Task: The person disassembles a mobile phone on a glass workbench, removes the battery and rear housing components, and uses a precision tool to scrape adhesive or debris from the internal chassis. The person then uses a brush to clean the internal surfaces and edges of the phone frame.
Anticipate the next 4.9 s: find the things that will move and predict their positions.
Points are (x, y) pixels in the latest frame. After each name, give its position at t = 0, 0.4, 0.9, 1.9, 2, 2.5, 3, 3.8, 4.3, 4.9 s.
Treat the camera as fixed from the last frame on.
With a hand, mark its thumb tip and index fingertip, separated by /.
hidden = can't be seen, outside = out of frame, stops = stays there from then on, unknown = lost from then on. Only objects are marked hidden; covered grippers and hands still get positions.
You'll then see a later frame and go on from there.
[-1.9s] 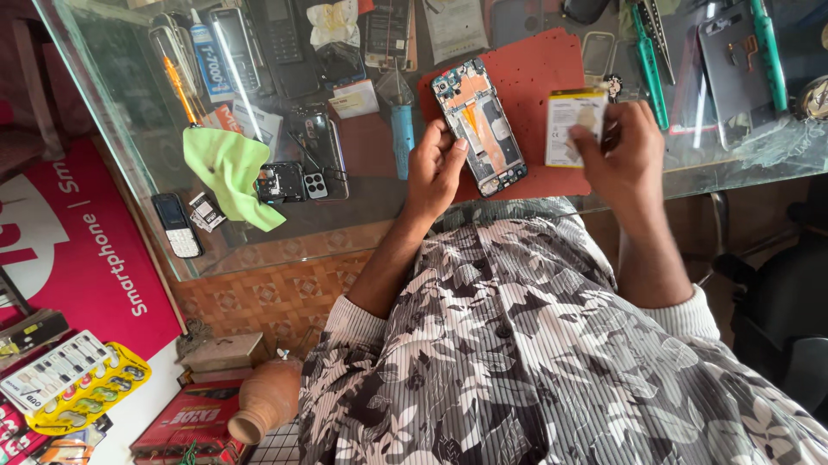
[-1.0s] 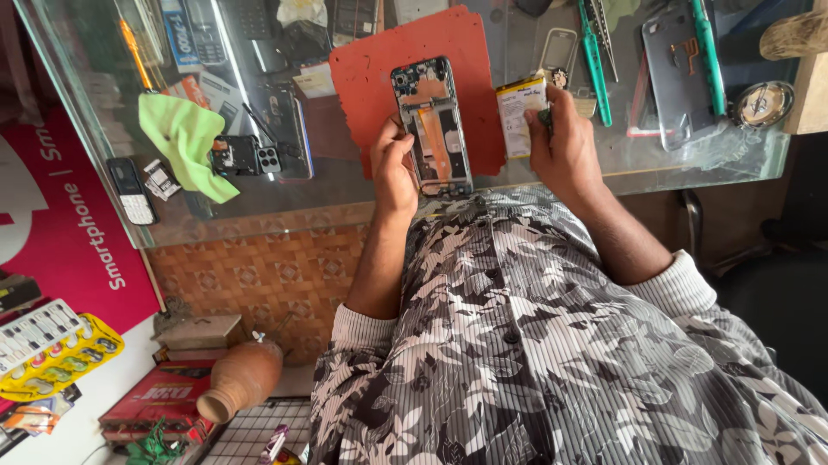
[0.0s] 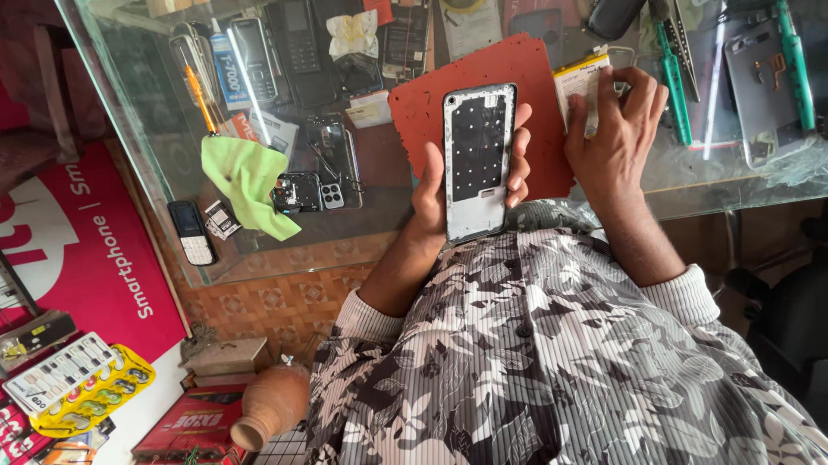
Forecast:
opened smartphone chassis: (477, 161) (476, 145) (476, 129) (479, 139) stops
metal tweezers: (683, 52) (683, 52) (683, 52) (542, 104) (537, 105) (532, 107) (535, 107) (574, 182) (534, 107) (533, 110)
left hand: (424, 147)/(524, 112) (479, 146)/(472, 98) (485, 103)/(474, 95) (478, 93)/(474, 80) stops
right hand: (584, 100)/(607, 69) (681, 116)/(689, 103) (725, 78)/(726, 71) (517, 92)/(517, 85) (512, 91)/(515, 86) (506, 95)/(509, 84) (510, 93)/(512, 83) (551, 172)/(551, 169) (507, 90)/(514, 86) (507, 90)/(512, 86)

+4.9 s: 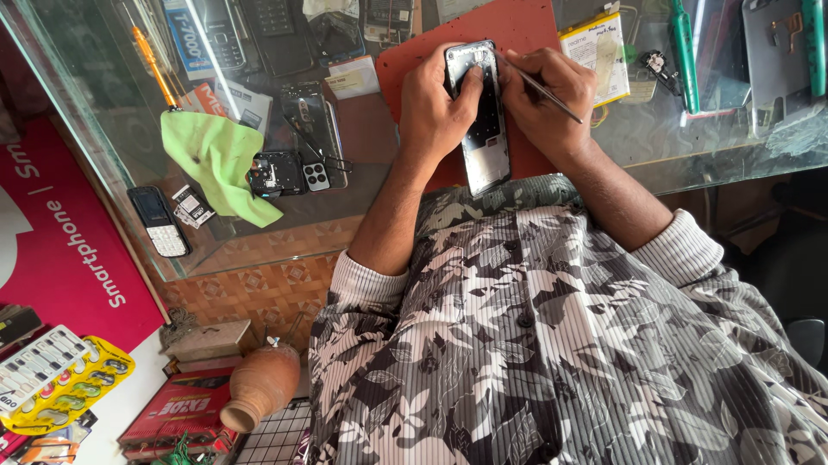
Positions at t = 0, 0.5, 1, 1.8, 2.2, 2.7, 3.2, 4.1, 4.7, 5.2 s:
metal tweezers: (538, 87) (539, 85) (540, 85) (574, 150) (541, 85) (539, 86) stops
right hand: (508, 64)/(515, 59) (509, 65)/(513, 59) (510, 69)/(512, 58) (541, 134)/(551, 138) (515, 68)/(517, 57) stops

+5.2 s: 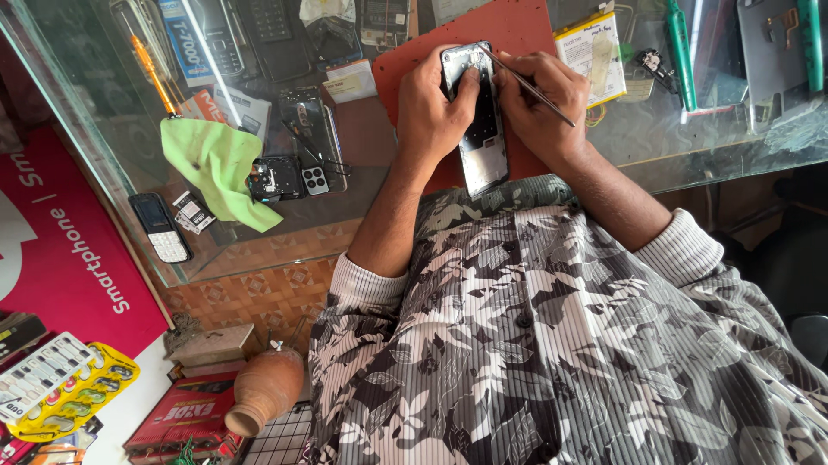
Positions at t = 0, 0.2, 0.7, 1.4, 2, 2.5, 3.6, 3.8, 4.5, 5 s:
opened smartphone chassis: (475, 119) (476, 118) (476, 115) (452, 82) (454, 84) (459, 86) (480, 135) stops
metal tweezers: (530, 88) (530, 91) (549, 147) (557, 105) (554, 100) (553, 101) (559, 108) (543, 104) stops
left hand: (474, 69)/(471, 58) (474, 69)/(471, 56) (474, 68)/(471, 57) (435, 80)/(395, 66) (441, 84)/(401, 72) (447, 85)/(411, 75) (479, 88)/(476, 72) stops
right hand: (505, 69)/(509, 60) (505, 68)/(509, 63) (527, 146)/(533, 144) (535, 87)/(540, 81) (533, 80)/(538, 74) (529, 82)/(533, 69) (534, 89)/(536, 78) (513, 87)/(518, 77) stops

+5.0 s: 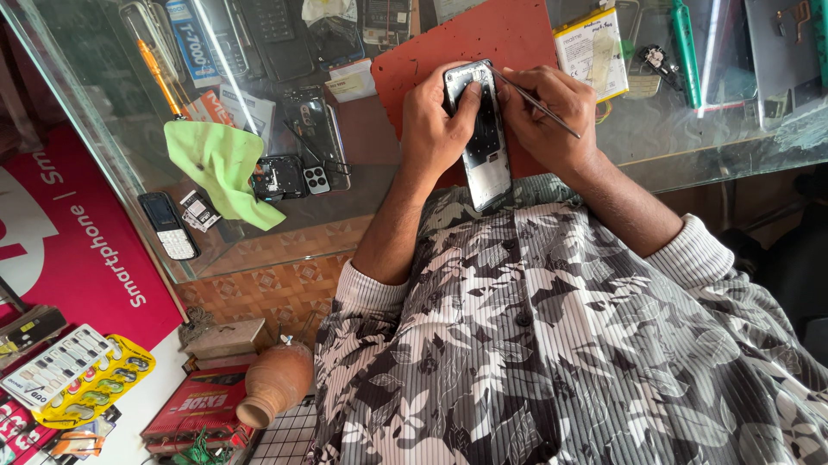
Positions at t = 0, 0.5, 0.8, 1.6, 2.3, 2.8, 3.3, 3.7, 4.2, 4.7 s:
opened smartphone chassis: (479, 136) (478, 136) (478, 136) (478, 134) (453, 104) (455, 106) (462, 110) (417, 70) (462, 104) (462, 102)
metal tweezers: (534, 103) (532, 104) (530, 102) (553, 153) (553, 108) (550, 111) (559, 149) (588, 115) (531, 72) (519, 65)
left hand: (476, 85)/(475, 67) (476, 85)/(475, 67) (475, 85)/(474, 69) (475, 87)/(474, 72) (441, 101)/(400, 85) (447, 103)/(407, 89) (458, 108)/(419, 95) (424, 123)/(378, 114) (472, 137)/(436, 90) (471, 132)/(439, 91)
right hand: (505, 87)/(509, 77) (505, 91)/(508, 77) (504, 90)/(507, 76) (527, 144)/(527, 137) (533, 94)/(537, 86) (527, 93)/(529, 85) (537, 132)/(541, 129) (555, 97)/(556, 91) (506, 60)/(506, 49) (491, 53)/(492, 38)

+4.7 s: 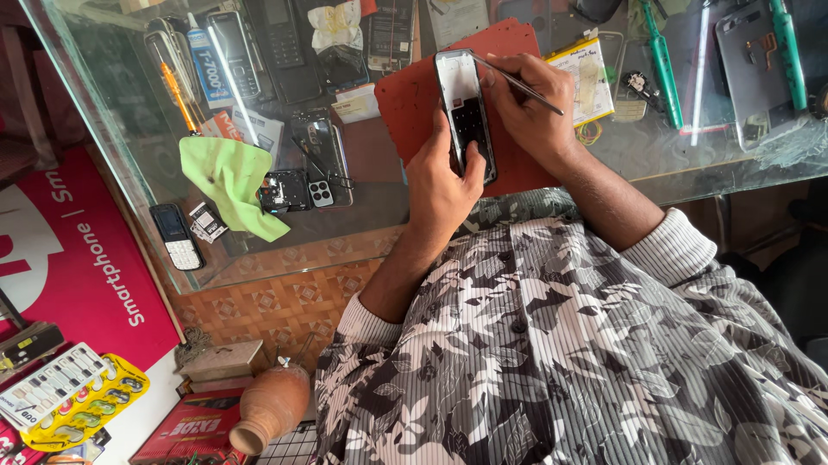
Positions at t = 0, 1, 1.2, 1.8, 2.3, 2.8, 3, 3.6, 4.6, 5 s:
opened smartphone chassis: (464, 118) (465, 118) (465, 117) (467, 113) (438, 129) (442, 132) (442, 133) (443, 133) (444, 134) (447, 140)
metal tweezers: (517, 84) (519, 85) (523, 84) (570, 184) (546, 148) (540, 143) (540, 143) (542, 143) (543, 145) (555, 151)
left hand: (472, 145)/(443, 107) (474, 145)/(445, 106) (474, 146)/(445, 107) (473, 140)/(447, 110) (469, 142)/(457, 132) (472, 142)/(463, 134) (472, 143)/(463, 135) stops
right hand: (491, 73)/(492, 59) (493, 74)/(494, 62) (498, 72)/(501, 63) (540, 175)/(540, 164) (519, 129)/(520, 120) (512, 133)/(516, 122) (513, 132)/(516, 121) (514, 134)/(516, 122) (514, 134)/(515, 122) (525, 143)/(523, 134)

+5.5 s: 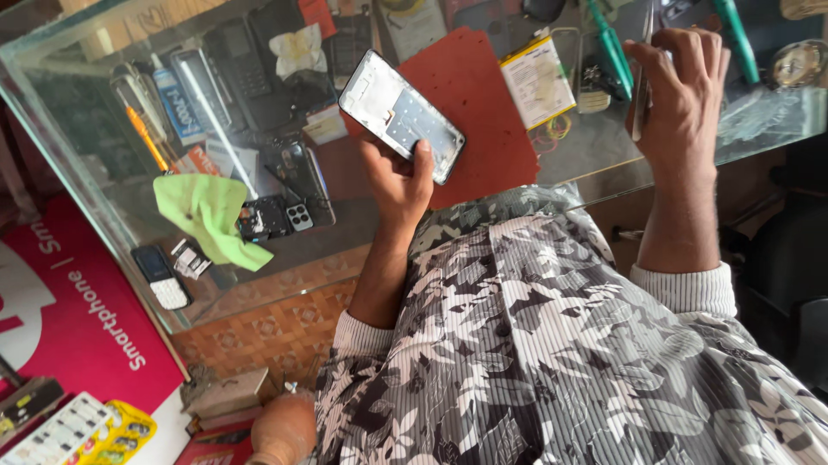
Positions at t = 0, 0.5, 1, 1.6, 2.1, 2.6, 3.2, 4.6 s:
opened smartphone chassis: (401, 116) (399, 116) (389, 132) (384, 141) (383, 136) (423, 133) (435, 146) (409, 150)
metal tweezers: (640, 84) (663, 16) (665, 47) stops
green toothbrush: (611, 48) (611, 48) (601, 42) (462, 164) (463, 156) (410, 159) (441, 129) (528, 119)
left hand: (424, 143)/(390, 119) (432, 134)/(366, 105) (430, 141)/(418, 135) (420, 138)/(409, 120) (421, 139)/(414, 127) (467, 163)/(454, 147) (465, 163)/(454, 151) (455, 141)/(435, 104)
right hand: (651, 82)/(636, 53) (642, 57)/(650, 28) (623, 66)/(628, 49) (490, 182)/(471, 141) (489, 177)/(470, 135) (461, 172)/(430, 126) (482, 149)/(454, 107) (494, 160)/(495, 139)

